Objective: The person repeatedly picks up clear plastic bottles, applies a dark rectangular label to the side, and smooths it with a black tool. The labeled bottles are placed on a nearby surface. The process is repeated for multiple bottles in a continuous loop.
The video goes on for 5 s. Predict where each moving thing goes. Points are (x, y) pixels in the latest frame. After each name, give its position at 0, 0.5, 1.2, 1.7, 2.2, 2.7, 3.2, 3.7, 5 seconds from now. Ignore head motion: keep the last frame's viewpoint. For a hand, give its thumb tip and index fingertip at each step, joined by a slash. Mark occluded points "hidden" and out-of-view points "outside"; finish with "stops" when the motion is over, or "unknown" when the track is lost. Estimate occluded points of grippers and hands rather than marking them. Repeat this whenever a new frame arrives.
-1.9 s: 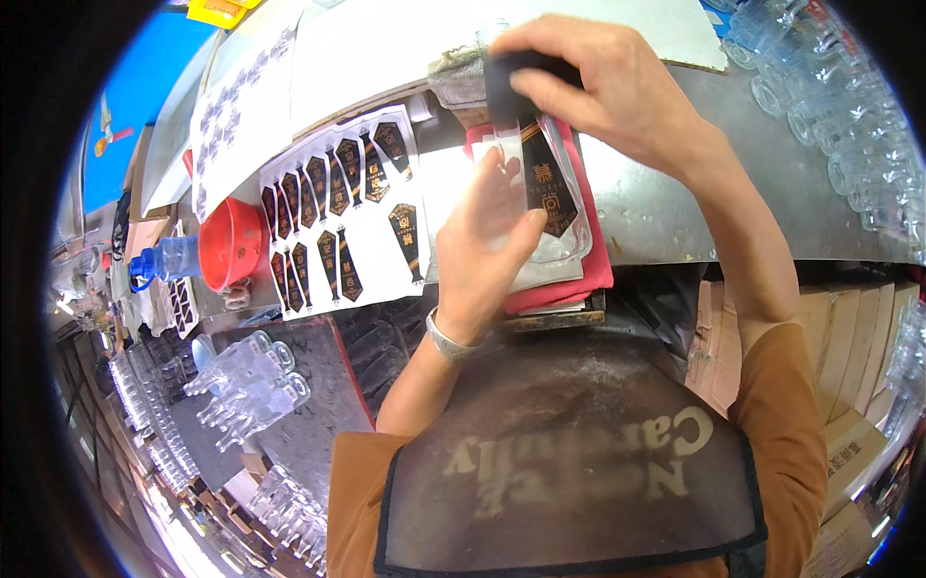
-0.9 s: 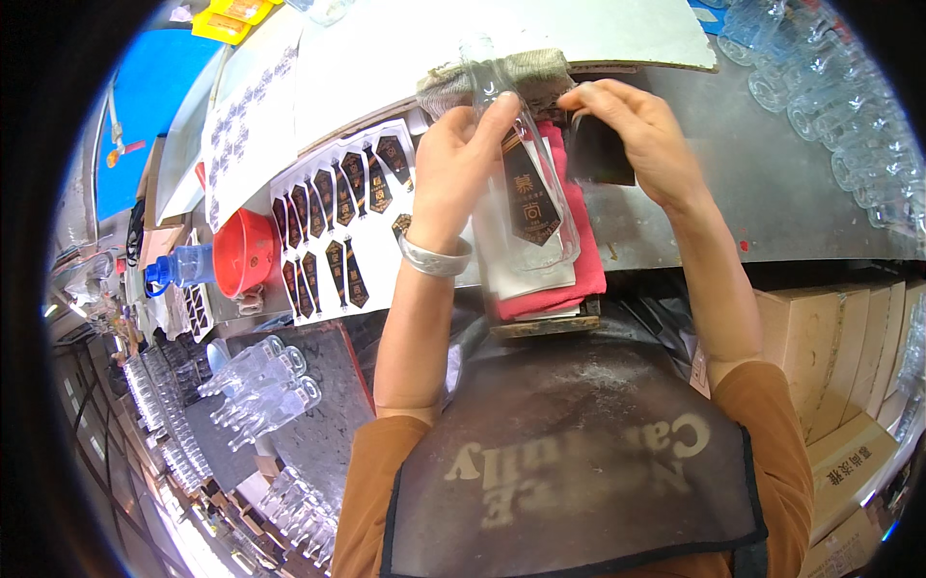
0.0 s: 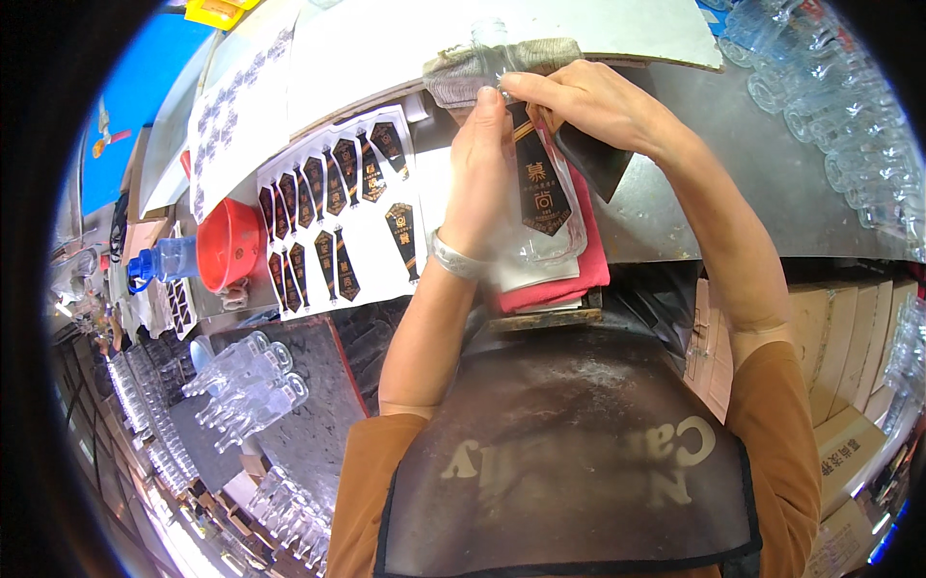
black squeegee: (596, 159) (568, 77) (556, 277) (548, 115) (563, 166) (638, 292) (646, 300) (638, 316) (625, 254)
black tie-shaped label: (538, 179) (537, 176) (551, 171) (542, 177) (533, 180) (533, 147) (529, 170) (529, 170) hidden
clear barcode label: hidden hidden hidden hidden hidden hidden hidden (249, 145) (531, 166)
left hand: (476, 92)/(526, 109) (551, 231)/(467, 134) (549, 260)/(474, 161) (542, 260)/(465, 165) (534, 259)/(460, 162) (557, 260)/(483, 154) (303, 131)/(244, 127) (279, 157)/(250, 141) (521, 194)/(508, 127)
right hand: (505, 86)/(546, 126) (581, 90)/(567, 56) (565, 241)/(533, 226) (560, 133)/(543, 112) (600, 186)/(584, 164) (595, 197)/(565, 208) (610, 231)/(609, 195) (593, 267)/(593, 199) (576, 190)/(570, 163)

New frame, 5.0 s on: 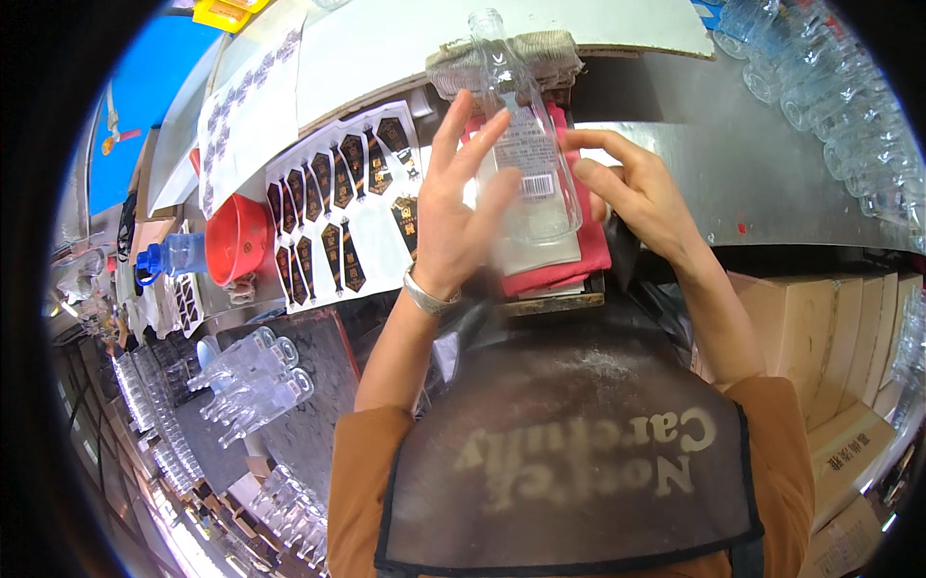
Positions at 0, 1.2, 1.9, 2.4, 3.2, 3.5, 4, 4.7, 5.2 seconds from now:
clear bottle: (527, 144) (529, 148) (546, 142) (537, 123) (515, 149) (530, 170) (290, 11) (312, 8) (312, 8)
clear bottle: hidden hidden hidden hidden hidden hidden outside (748, 15) (629, 52)
black squeegee: (625, 238) (632, 155) (520, 76) (519, 219) (598, 99) (609, 260) (714, 146) (762, 33) (781, 75)
clear barcode label: (530, 153) (534, 156) (556, 148) (549, 131) (515, 164) (539, 192) (301, 17) (309, 2) (309, 2)
left hand: (521, 180)/(507, 116) (530, 181)/(511, 122) (554, 245)/(472, 144) (559, 240)/(471, 150) (501, 40)/(459, 6) (498, 64)/(452, 16) unknown
right hand: (575, 176)/(568, 151) (650, 114)/(626, 115) (532, 83)/(514, 54) (534, 179)/(516, 169) (580, 134)/(575, 110) (612, 270)/(603, 253) (730, 119)/(712, 107) outside outside

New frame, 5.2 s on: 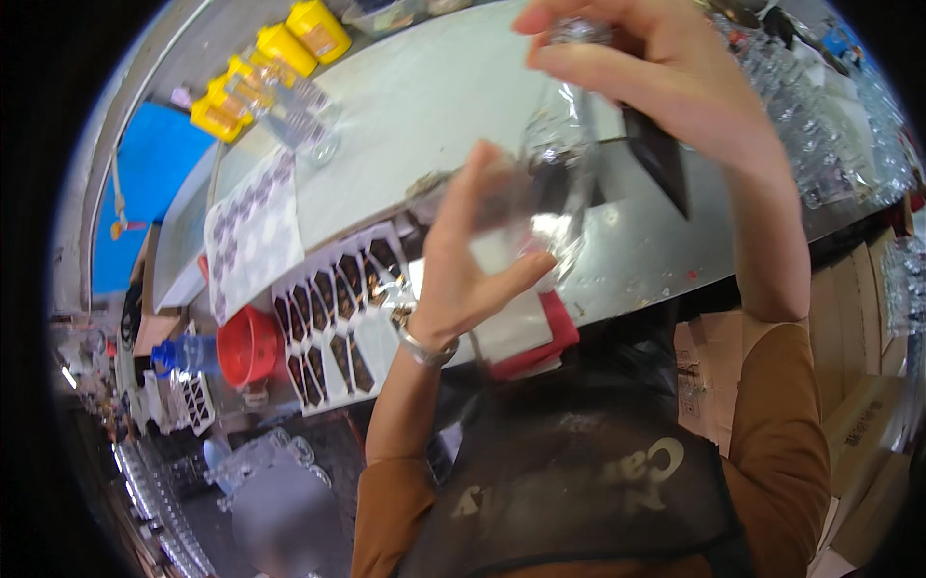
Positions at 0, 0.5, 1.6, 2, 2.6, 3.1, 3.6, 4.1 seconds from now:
clear bottle: (556, 166) (496, 249) (506, 245) (496, 243) (499, 251) (501, 255) (496, 249) (494, 246)
black squeegee: (658, 156) (575, 345) (607, 327) (597, 320) (549, 274) (545, 269) (581, 331) (578, 331)
black tie-shaped label: (359, 367) (359, 367) (372, 370) (488, 234) (502, 268) (505, 268) (501, 265) (498, 261)
left hand: (538, 248)/(485, 149) (489, 262)/(445, 225) (357, 370)/(365, 369) (498, 276)/(494, 266) (499, 270)/(471, 218) (499, 265)/(468, 212) (525, 315)/(455, 247) (495, 292)/(459, 249)
right hand: (558, 53)/(544, 37) (528, 300)/(525, 253) (587, 272)/(578, 254) (572, 271)/(561, 253) (494, 210)/(497, 206) (481, 211)/(495, 213) (520, 285)/(512, 236) (522, 284)/(518, 249)

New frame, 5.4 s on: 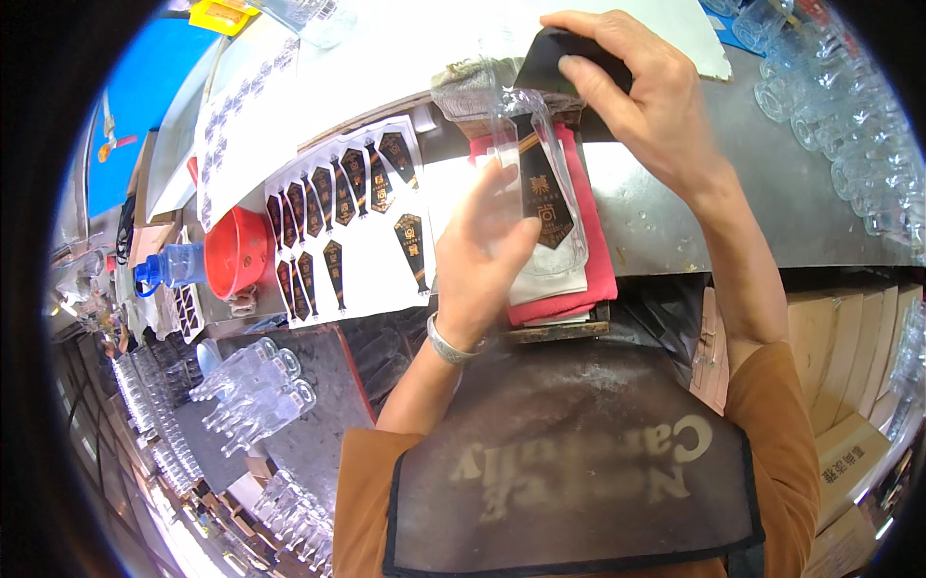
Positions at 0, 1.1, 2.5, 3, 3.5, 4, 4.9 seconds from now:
clear bottle: (535, 173) (522, 186) (535, 177) (540, 151) (545, 159) (529, 166) (522, 166)
black squeegee: (564, 65) (617, 147) (577, 117) (587, 165) (596, 223) (600, 263) (556, 281)
black tie-shaped label: (543, 189) (534, 198) (541, 191) (541, 145) (552, 184) (548, 183) (535, 186)
left hand: (534, 223)/(492, 164) (521, 96)/(501, 147) (500, 196)/(460, 134) (549, 273)/(488, 187) (535, 246)/(484, 144) (552, 212)/(524, 128) (539, 277)/(472, 177)
right hand: (564, 87)/(543, 53) (629, 113)/(600, 112) (592, 106)/(572, 72) (561, 227)/(519, 227) (610, 221)/(580, 200) (575, 203)/(565, 172) (565, 248)/(537, 233)

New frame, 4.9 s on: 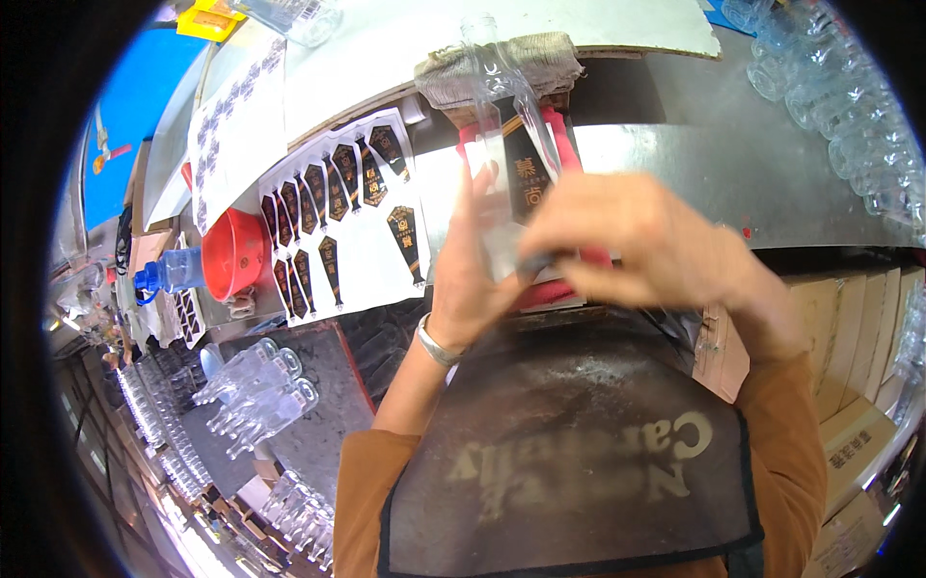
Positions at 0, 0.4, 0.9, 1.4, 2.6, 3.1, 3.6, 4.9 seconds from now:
clear bottle: (515, 152) (512, 159) (521, 157) (526, 158) (527, 166) (531, 166) (537, 154) (538, 146)
black squeegee: (550, 263) (606, 275) (535, 164) (520, 48) (587, 170) (496, 103) (629, 229) (644, 317)
black tie-shaped label: (527, 169) (516, 179) (532, 178) (534, 172) (530, 176) (537, 173) (509, 158) (537, 161)
left hand: (535, 263)/(462, 162) (522, 262)/(457, 163) (534, 259)/(462, 156) (538, 264)/(462, 160) (485, 95)/(502, 104) (555, 259)/(460, 153) (559, 252)/(454, 138) (248, 192)/(237, 176)
right hand: (558, 229)/(528, 213) (603, 255)/(578, 251) (570, 217)/(544, 204) (528, 50)/(515, 17) (515, 95)/(530, 117) (527, 92)/(493, 67) (610, 169)/(585, 193) (589, 252)/(589, 170)

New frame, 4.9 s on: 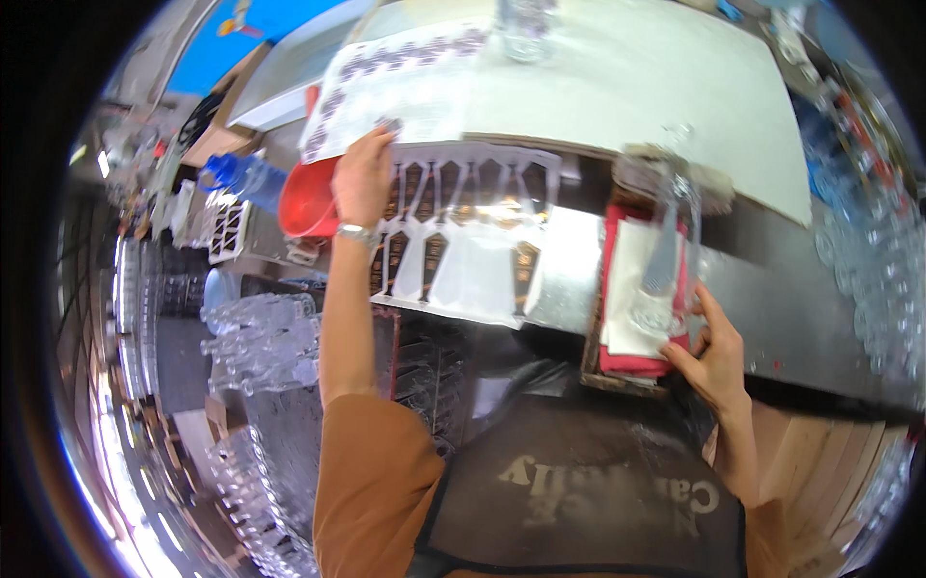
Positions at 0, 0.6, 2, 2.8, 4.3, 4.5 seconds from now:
clear bottle: (667, 246) (672, 241) (669, 245) (673, 260) (668, 260) (690, 267)
black squeegee: (697, 405) (675, 385) (688, 344) (703, 241) (707, 272) (697, 236)
clear barcode label: (386, 130) (679, 273) (669, 259) (676, 271) (671, 269) (689, 274)
left hand: (389, 150)/(386, 129) (647, 337)/(677, 289) (657, 279)/(666, 227) (655, 316)/(650, 224) (629, 332)/(611, 232) (637, 227)/(614, 136)
right hand: (671, 343)/(697, 280) (664, 330)/(688, 280) (673, 278)/(678, 241) (717, 232)/(717, 205) (715, 285)/(720, 257) (706, 229)/(709, 193)

